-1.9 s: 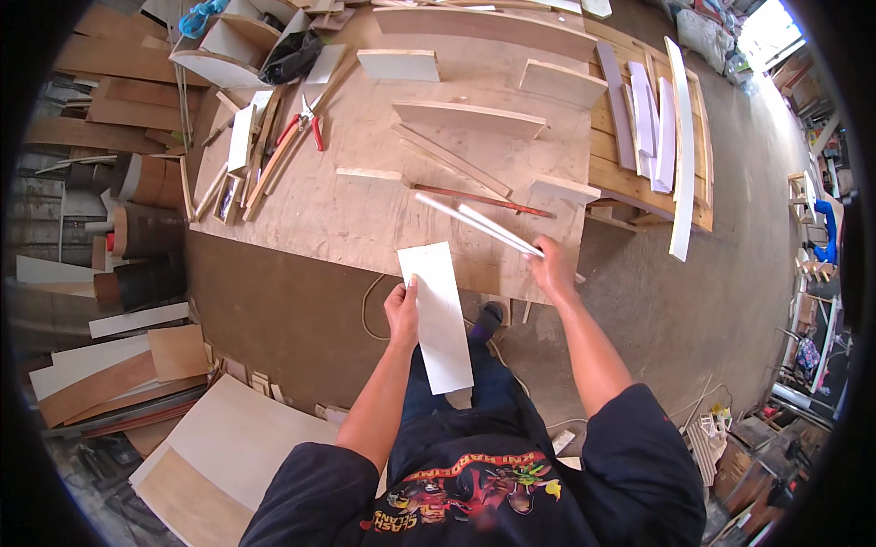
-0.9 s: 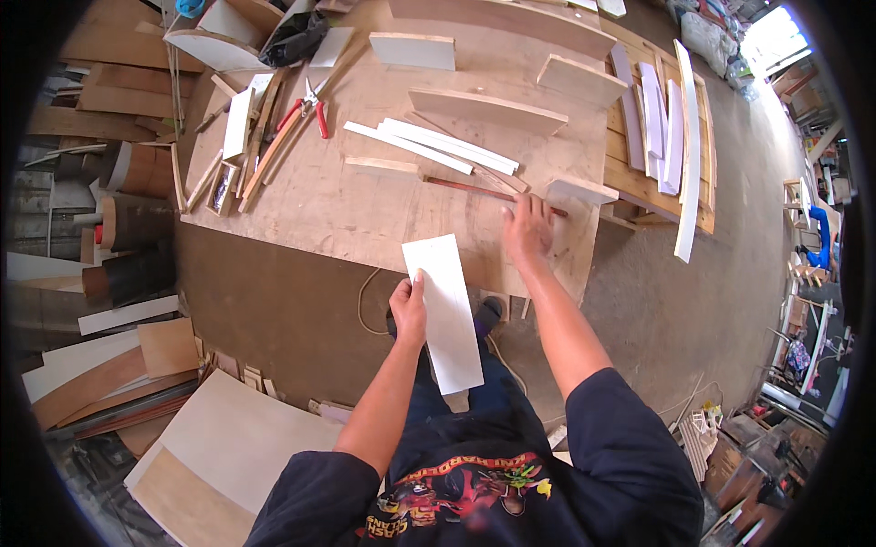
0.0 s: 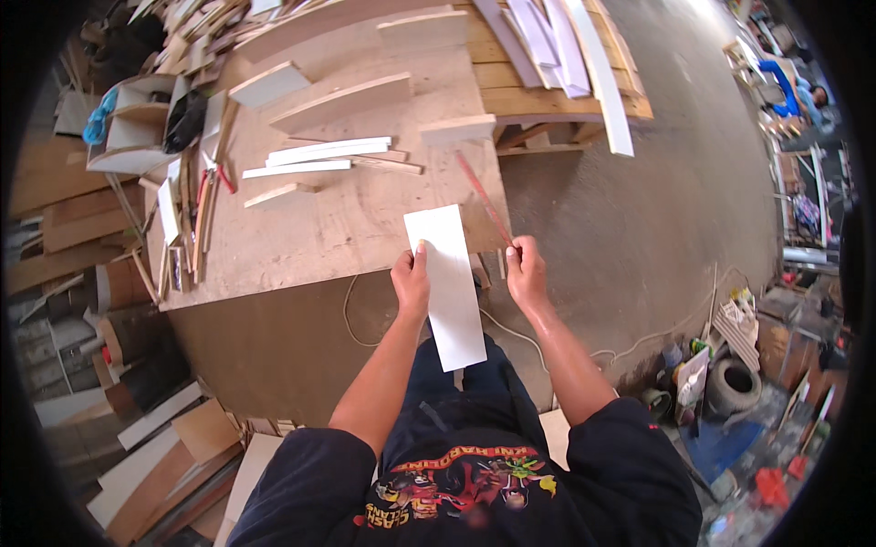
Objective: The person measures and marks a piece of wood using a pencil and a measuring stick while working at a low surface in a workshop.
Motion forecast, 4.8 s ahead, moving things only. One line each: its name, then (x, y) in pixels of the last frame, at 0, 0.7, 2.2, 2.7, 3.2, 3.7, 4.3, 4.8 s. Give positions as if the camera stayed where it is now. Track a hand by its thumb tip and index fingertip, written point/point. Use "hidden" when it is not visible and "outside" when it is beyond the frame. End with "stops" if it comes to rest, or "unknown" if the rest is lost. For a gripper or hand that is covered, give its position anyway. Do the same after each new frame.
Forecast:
long white rectangular board: (448, 287) (497, 255) (494, 252) (487, 235) (489, 234) stops
thin red saw blade: (486, 202) (516, 193) (497, 190) (502, 182) (490, 177) (498, 181) (498, 174) (499, 168)
small white rectangular panel: (457, 130) (457, 130) (457, 130) (457, 130) (457, 130) (453, 121) (452, 112) (452, 112)
left hand: (420, 244)/(429, 257) (470, 172)/(438, 163) (447, 168)/(410, 172) (448, 167)/(414, 173) (442, 166)/(410, 165) (449, 157)/(406, 172) (449, 161)/(410, 170) (449, 161)/(410, 166)
right hand: (506, 248)/(510, 245) (513, 235)/(512, 238) (505, 234)/(507, 240) (501, 218)/(503, 225) (500, 214)/(501, 221) (502, 216)/(504, 222) (499, 214)/(502, 219) (515, 203)/(513, 205)

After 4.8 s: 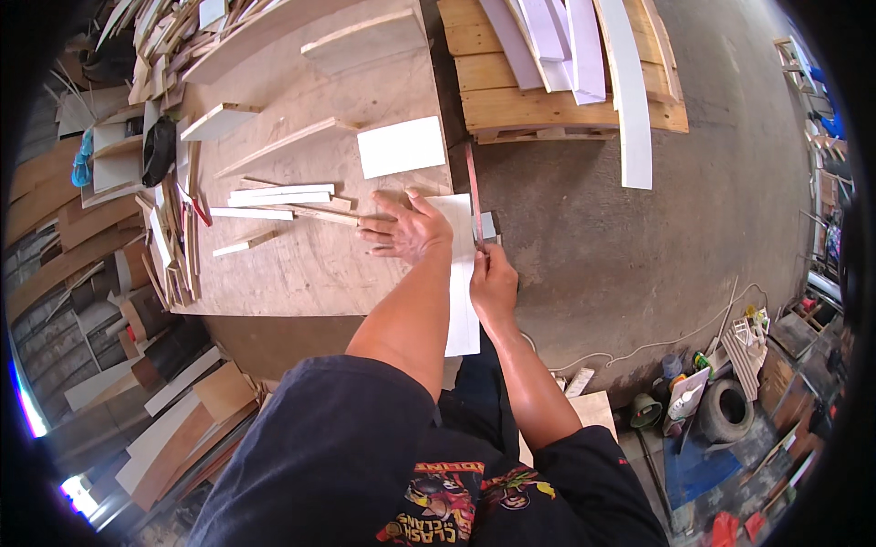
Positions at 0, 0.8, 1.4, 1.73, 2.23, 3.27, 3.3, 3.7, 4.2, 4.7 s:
thin red saw blade: (475, 196) (479, 163) (475, 164) (473, 191) (466, 216) stops
left hand: (412, 192)/(370, 198) (424, 187)/(377, 196) (421, 184)/(373, 193) (430, 184)/(376, 194) (432, 182)/(379, 190) unknown
right hand: (480, 253)/(481, 250) (475, 209)/(479, 214) (473, 207)/(477, 211) (477, 251)/(484, 226) (469, 268)/(475, 226) (464, 257)/(474, 220) (465, 257)/(475, 219) (458, 264)/(472, 227) (459, 248)/(473, 213) (458, 253)/(470, 222)

